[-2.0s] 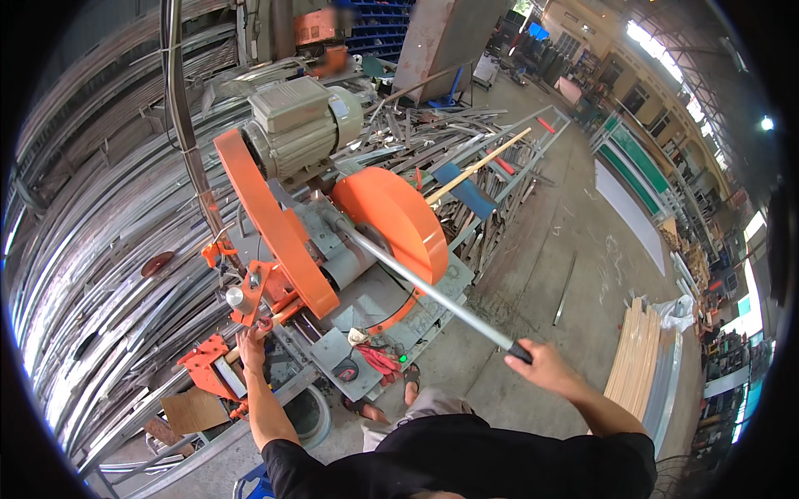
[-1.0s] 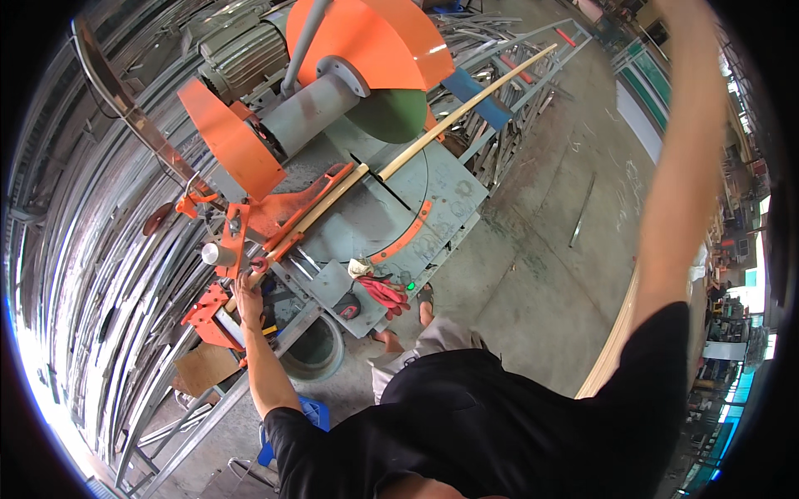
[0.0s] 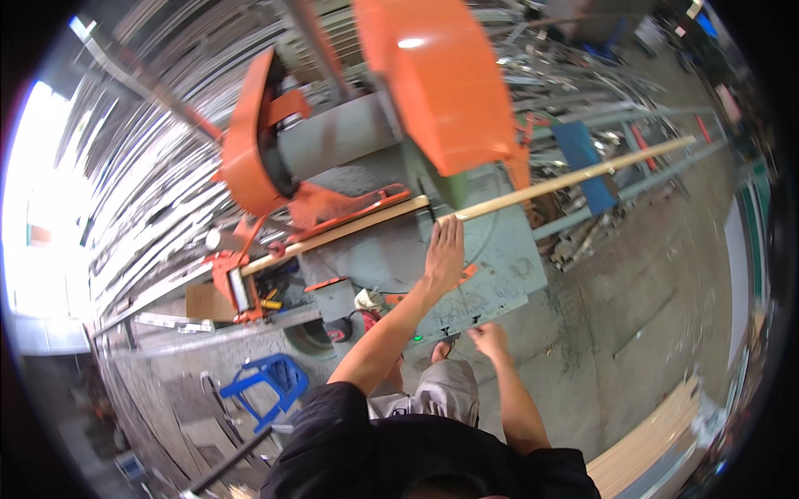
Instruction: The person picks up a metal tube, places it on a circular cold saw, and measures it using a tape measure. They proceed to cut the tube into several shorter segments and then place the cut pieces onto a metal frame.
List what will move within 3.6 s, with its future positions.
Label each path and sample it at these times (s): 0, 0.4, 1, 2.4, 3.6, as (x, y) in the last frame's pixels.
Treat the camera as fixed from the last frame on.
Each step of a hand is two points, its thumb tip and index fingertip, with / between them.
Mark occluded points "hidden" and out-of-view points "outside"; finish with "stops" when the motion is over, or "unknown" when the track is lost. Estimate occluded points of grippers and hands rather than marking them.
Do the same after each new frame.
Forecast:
wood-coloured metal stock tube: (574, 177) (560, 180) (550, 191) (469, 214) (348, 227)
short wood-coloured tube segment: (335, 233) (332, 234) (342, 432) (262, 436) (262, 436)
left hand: (457, 252)/(454, 224) (278, 265)/(276, 254) (359, 483)/(349, 476) (343, 262)/(336, 239) (289, 261)/(289, 248)
right hand: (471, 328)/(477, 335) (523, 226)/(520, 238) (510, 180)/(515, 196) (398, 222)/(401, 229) (379, 211)/(381, 228)

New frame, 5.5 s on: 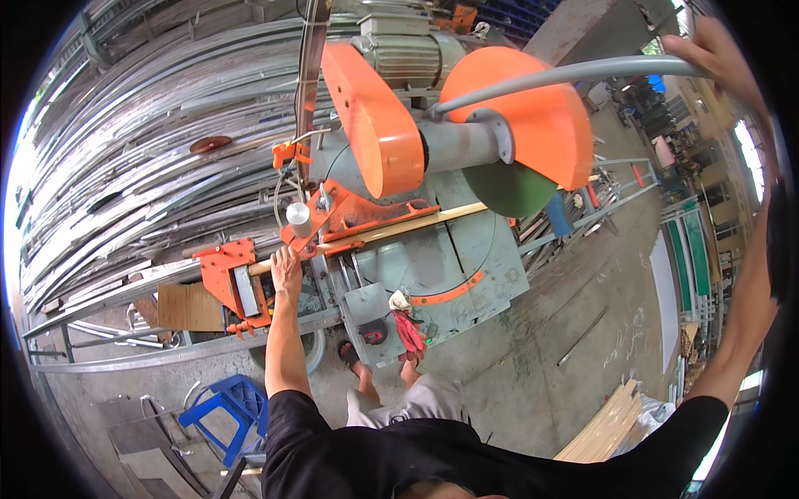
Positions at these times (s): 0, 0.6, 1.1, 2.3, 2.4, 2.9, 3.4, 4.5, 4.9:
orange circular saw head with lever: (458, 143) (464, 189) (444, 208) (426, 214) (430, 214) (478, 162) (466, 149) stops
wood-coloured metal stock tube: (431, 220) (458, 224) (480, 223) (610, 229) (610, 229) (610, 229) (610, 229) (553, 199) (527, 212)
short wood-coloured tube segment: hidden hidden hidden hidden hidden (368, 238) (368, 239) (360, 242) (354, 348)
left hand: (298, 258)/(297, 252) (299, 256)/(299, 250) (289, 264)/(294, 250) (294, 300)/(289, 286) (293, 294)/(288, 279) (296, 270)/(292, 248) (297, 290)/(284, 262) (293, 265)/(292, 259) (315, 389)/(309, 376)
right hand: (681, 58)/(711, 84) (675, 318)/(697, 309) (583, 390)/(595, 388) (535, 394)/(546, 392) (537, 393)/(548, 388) (730, 172)/(759, 173) (720, 196)/(722, 180) (515, 224)/(508, 239) (500, 204)/(496, 212)

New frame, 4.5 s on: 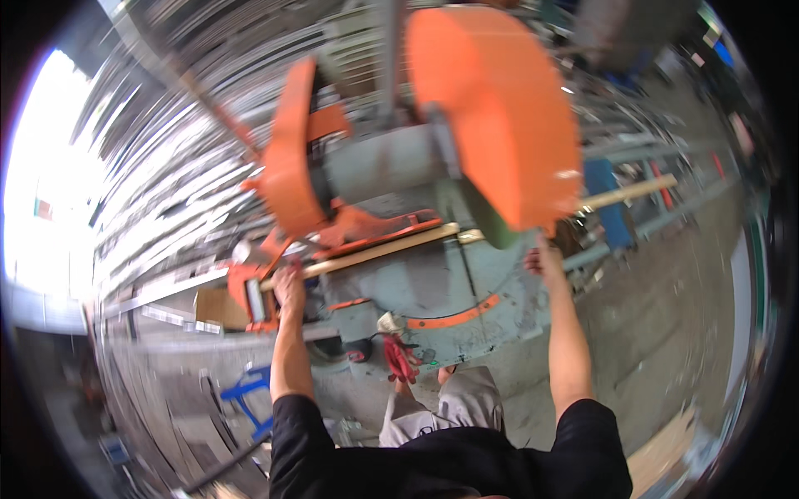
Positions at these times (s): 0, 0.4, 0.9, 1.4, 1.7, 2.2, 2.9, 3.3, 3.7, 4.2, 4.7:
wood-coloured metal stock tube: (582, 206) (563, 216) (540, 226) (544, 215) (483, 229) (419, 252) (387, 247) (404, 245) (411, 246) (402, 246) (387, 251)
short wood-coloured tube segment: (362, 256) (339, 336) (410, 489) (321, 460) (313, 468) stops
left hand: (298, 277)/(298, 271) (293, 392)/(288, 380) outside (338, 459)/(336, 459) (336, 466)/(331, 470) (306, 304)/(299, 286) (316, 274)/(313, 263) (311, 273)/(307, 261) (311, 275)/(307, 262) (315, 274)/(311, 267) (305, 275)/(306, 257)
right hand: (541, 236)/(533, 253) (534, 207)/(531, 216) (518, 218)/(515, 225) (517, 211)/(515, 219) (454, 225)/(454, 234) (494, 226)/(490, 237) (460, 238)/(458, 248) (461, 365)/(471, 368) (465, 362)/(468, 364) (457, 391)/(471, 380) unknown

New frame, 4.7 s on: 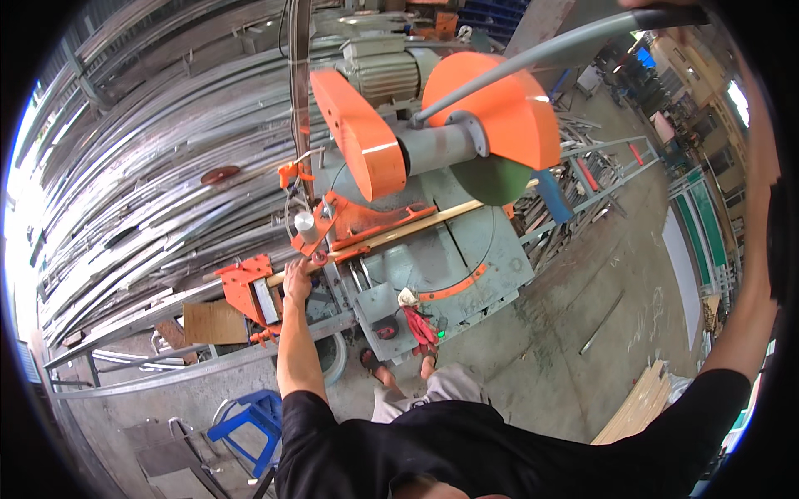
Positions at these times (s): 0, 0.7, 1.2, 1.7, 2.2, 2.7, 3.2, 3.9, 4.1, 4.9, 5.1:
orange circular saw head with lever: (439, 146) (434, 201) (432, 202) (427, 206) (427, 209) (449, 153) (436, 148) stops
wood-coloured metal stock tube: (409, 228) (367, 250) (537, 189) (541, 193) (521, 201) (521, 201) (521, 201) (496, 202) (500, 204) (512, 282) (461, 286)
left hand: (309, 277)/(309, 258) (306, 282)/(299, 260) (295, 290)/(286, 265) (294, 290)/(287, 266) (297, 290)/(291, 266) (306, 301)/(292, 278) (343, 365)/(331, 356) (472, 329)/(461, 336) (461, 326)/(454, 329) (488, 318)/(479, 319) (454, 283)/(451, 281)
right hand: (630, 3)/(655, 16) (595, 339)/(604, 331) (573, 349)/(581, 342) (562, 357)/(569, 348) (555, 366)/(564, 357) (656, 65)/(679, 51) (734, 82)/(726, 59) (504, 201)/(500, 193) (508, 205)/(506, 198) (523, 288)/(523, 278) (483, 284)/(477, 272)

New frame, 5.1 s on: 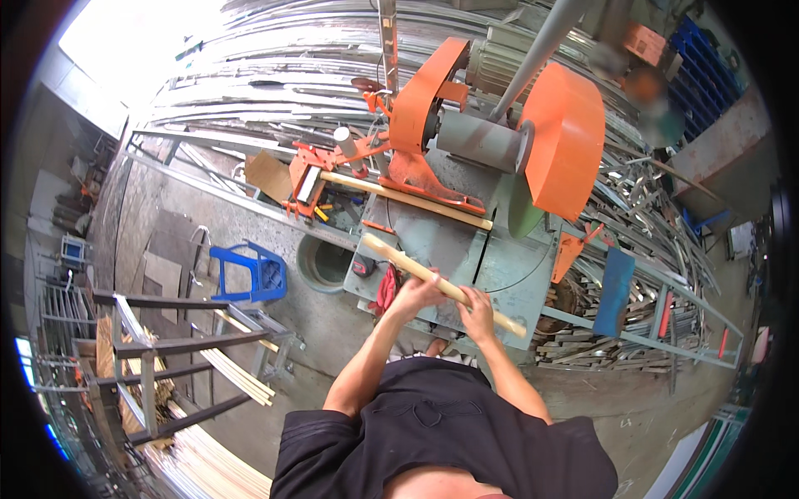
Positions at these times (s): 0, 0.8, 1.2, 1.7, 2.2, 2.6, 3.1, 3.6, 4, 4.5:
wood-coloured metal stock tube: (443, 286) (418, 223) (418, 225) (418, 225) (418, 225) (418, 225) (418, 225) (420, 219) (411, 238) (363, 344)
short wood-coloured tube segment: (407, 198) (407, 198) (407, 198) (411, 204) (410, 205) (402, 209) (321, 281) (329, 452) (322, 445) (265, 383)
left hand: (433, 275)/(439, 275) (400, 207)/(405, 211) (398, 214)/(397, 226) (350, 194)/(362, 181) (358, 196)/(366, 184) (353, 205)/(360, 193) (273, 316)/(269, 302) (342, 472)/(339, 474) (342, 462)/(345, 464) (284, 393)/(288, 396)
right hand: (459, 300)/(464, 286) (449, 354)/(450, 359) (433, 334)/(437, 337) (488, 356)/(490, 356) (489, 350)/(496, 348) (490, 357)/(495, 352) (462, 273)/(468, 264) (450, 229)/(452, 218) (436, 247)/(443, 239) (387, 345)/(406, 338)

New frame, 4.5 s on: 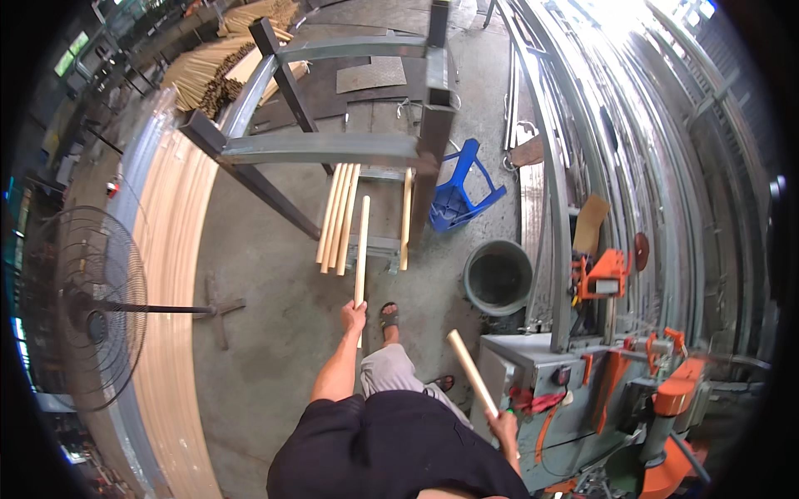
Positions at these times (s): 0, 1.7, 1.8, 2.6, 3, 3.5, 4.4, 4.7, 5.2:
wood-coloured metal stock tube: (482, 393) (382, 243) (374, 243) (418, 310) (444, 416) (415, 481) outside stops
short wood-coloured tube segment: (361, 268) (339, 206) stops
left hand: (364, 302)/(361, 306) (379, 453)/(380, 453) (384, 456)/(385, 456) (323, 405)/(324, 403) (322, 365)/(323, 364) (367, 385)/(366, 383) (389, 423)/(389, 419) (366, 422)/(369, 416) (333, 458)/(335, 456)
right hand: (487, 413)/(494, 421) (384, 256)/(391, 259) (376, 254)/(383, 258) (434, 327)/(441, 328) (431, 433)/(432, 440) (400, 481)/(391, 486) (458, 485)/(455, 485) (424, 464)/(424, 462) (456, 468)/(463, 456)

